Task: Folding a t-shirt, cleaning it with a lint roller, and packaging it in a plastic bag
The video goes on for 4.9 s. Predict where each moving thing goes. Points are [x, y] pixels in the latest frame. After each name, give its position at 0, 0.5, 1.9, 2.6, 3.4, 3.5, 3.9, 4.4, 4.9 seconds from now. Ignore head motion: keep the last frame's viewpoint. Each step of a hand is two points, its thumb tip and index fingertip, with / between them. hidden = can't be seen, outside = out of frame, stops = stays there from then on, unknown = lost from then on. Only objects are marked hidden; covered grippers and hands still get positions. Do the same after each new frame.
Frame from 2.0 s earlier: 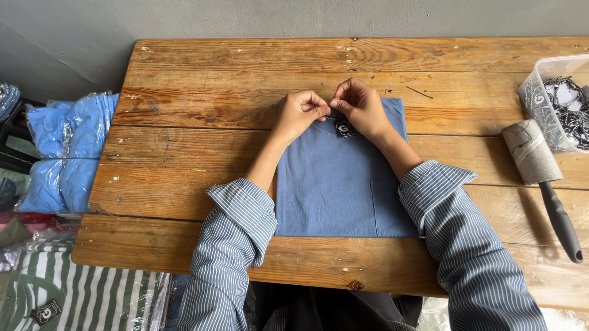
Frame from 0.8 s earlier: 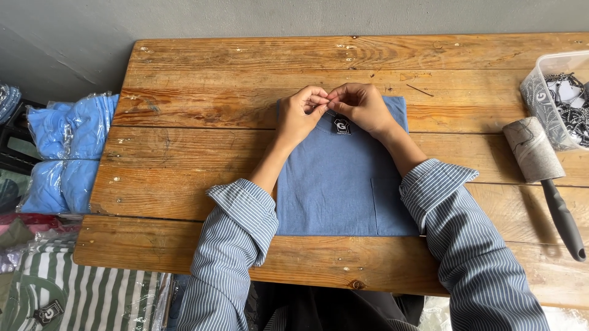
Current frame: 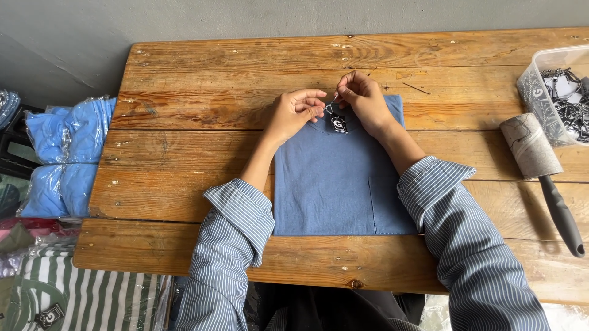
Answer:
left hand: [323, 107]/[324, 93] [321, 108]/[321, 91] [325, 108]/[322, 93] [321, 103]/[318, 94] [323, 102]/[326, 100] [324, 103]/[326, 100] [324, 104]/[324, 102] [324, 111]/[325, 110] [316, 109]/[318, 94]
right hand: [340, 88]/[339, 87] [330, 101]/[330, 90] [326, 111]/[328, 98] [326, 114]/[326, 105] [328, 105]/[328, 93] [328, 105]/[328, 92] [333, 101]/[332, 91] [336, 99]/[333, 93] [359, 109]/[353, 90]

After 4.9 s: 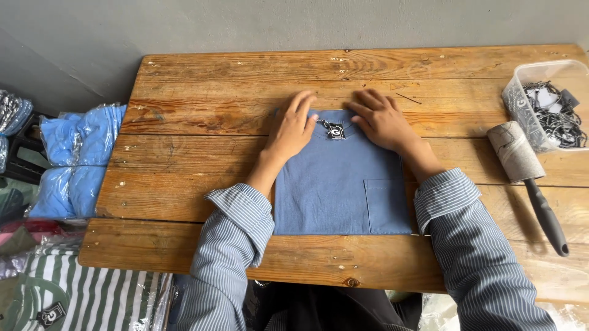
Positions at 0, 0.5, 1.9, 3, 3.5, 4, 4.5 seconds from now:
clear plastic bag: hidden hidden outside outside outside [418, 251] [357, 180]
left hand: [315, 117]/[317, 103] [303, 201]/[287, 151] outside/[463, 327] [420, 314]/[428, 312] outside [283, 296]/[246, 244] [305, 294]/[287, 255]
right hand: [355, 118]/[350, 100] [362, 176]/[362, 137] outside outside outside outside/[546, 249] [460, 154]/[446, 153]

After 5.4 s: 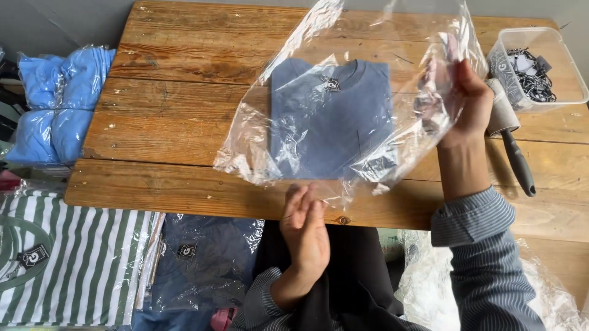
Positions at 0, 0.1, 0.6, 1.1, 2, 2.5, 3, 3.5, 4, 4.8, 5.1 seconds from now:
blue pocket t-shirt: [330, 120] [330, 120] [330, 120] [330, 120] [330, 120] [330, 120] [330, 120] [330, 120] [388, 152] [406, 162] [419, 179]
clear plastic bag: [348, 101] [340, 106] [278, 129] [283, 142] [317, 124] [324, 137] [308, 136] [259, 133] [240, 125] [246, 110] [236, 107]
left hand: [322, 209]/[307, 189] [308, 212]/[298, 195] [304, 237]/[279, 206] [258, 215]/[246, 179] [303, 218]/[284, 176] [295, 187]/[283, 144] [274, 185]/[261, 146] [210, 184]/[216, 146] [195, 173]/[199, 145] [251, 179]/[252, 160] [228, 163]/[235, 143]
right hand: [461, 65]/[451, 55] [441, 58]/[429, 50] [344, 49]/[326, 40] [331, 71]/[353, 41] [400, 194]/[403, 180] [418, 168]/[418, 163] [409, 178]/[400, 158] [386, 130]/[375, 117] [435, 145]/[426, 141] [409, 156]/[414, 134] [425, 169]/[433, 155]

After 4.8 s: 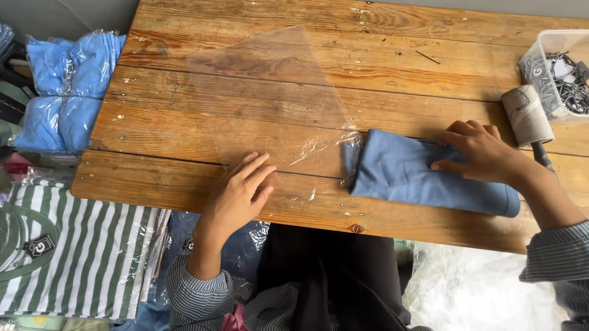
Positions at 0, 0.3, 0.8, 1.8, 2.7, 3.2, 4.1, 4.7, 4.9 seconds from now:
blue pocket t-shirt: [428, 173] [442, 191] [487, 206] [407, 227] [422, 236] [436, 233] [403, 176] [379, 185] [378, 190]
clear plastic bag: [269, 115] [258, 112] [281, 113] [348, 110] [420, 137] [429, 168] [426, 167] [400, 176] [393, 178]
left hand: [270, 187]/[271, 166] [246, 168]/[255, 148] [288, 176]/[311, 158] [356, 196]/[397, 170] [382, 220]/[431, 205] [404, 247]/[448, 242] [381, 238]/[379, 192] [373, 245]/[371, 202] [377, 244]/[378, 204]
right hand: [435, 168]/[440, 145] [452, 183]/[460, 168] [508, 197]/[494, 174] [425, 205]/[405, 185] [425, 254]/[427, 224] [445, 255]/[437, 249] [410, 206]/[412, 174] [402, 201]/[393, 178] [430, 170]/[414, 153]

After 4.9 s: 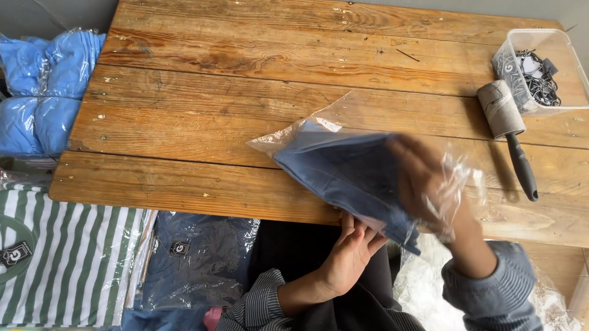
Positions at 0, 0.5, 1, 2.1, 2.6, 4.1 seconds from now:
blue pocket t-shirt: [359, 179] [370, 186] [387, 172] [392, 187] [382, 205] [385, 162]
clear plastic bag: [373, 167] [384, 168] [396, 165] [399, 181] [391, 192] [388, 155]
left hand: [360, 232]/[360, 194] [366, 234]/[375, 201] [380, 239]/[382, 211] [380, 256]/[385, 220] [382, 282]/[396, 261] [358, 229]/[347, 178]
right hand: [407, 158]/[391, 142] [407, 178]/[385, 152] [419, 145]/[430, 142] [386, 231]/[369, 211] [377, 218]/[375, 198] [331, 158]/[346, 128]

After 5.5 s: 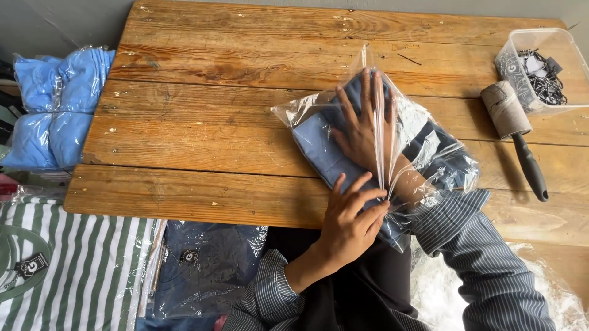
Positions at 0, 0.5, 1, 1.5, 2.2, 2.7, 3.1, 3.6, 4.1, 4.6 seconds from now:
blue pocket t-shirt: [379, 154] [380, 157] [363, 152] [355, 148] [352, 151] [357, 164] [367, 170] [364, 175] [382, 155] [370, 155]
clear plastic bag: [382, 149] [380, 157] [370, 158] [364, 157] [363, 160] [371, 175] [382, 181] [381, 182] [408, 158] [388, 161]
left hand: [387, 208]/[389, 204] [387, 225]/[390, 221] [367, 227]/[353, 189] [368, 238]/[356, 202] [363, 242]/[355, 208] [319, 194]/[311, 166] [325, 167]/[322, 139] [391, 138]/[401, 125] [418, 93]/[414, 93] [389, 146]/[397, 114]
right hand: [329, 125]/[336, 84] [328, 130]/[329, 89] [312, 163]/[316, 117] [300, 158]/[307, 114] [314, 164]/[311, 124] [357, 186]/[370, 148] [410, 204]/[406, 175] [425, 195]/[439, 165] [431, 174]/[441, 155] [426, 169]/[434, 130]

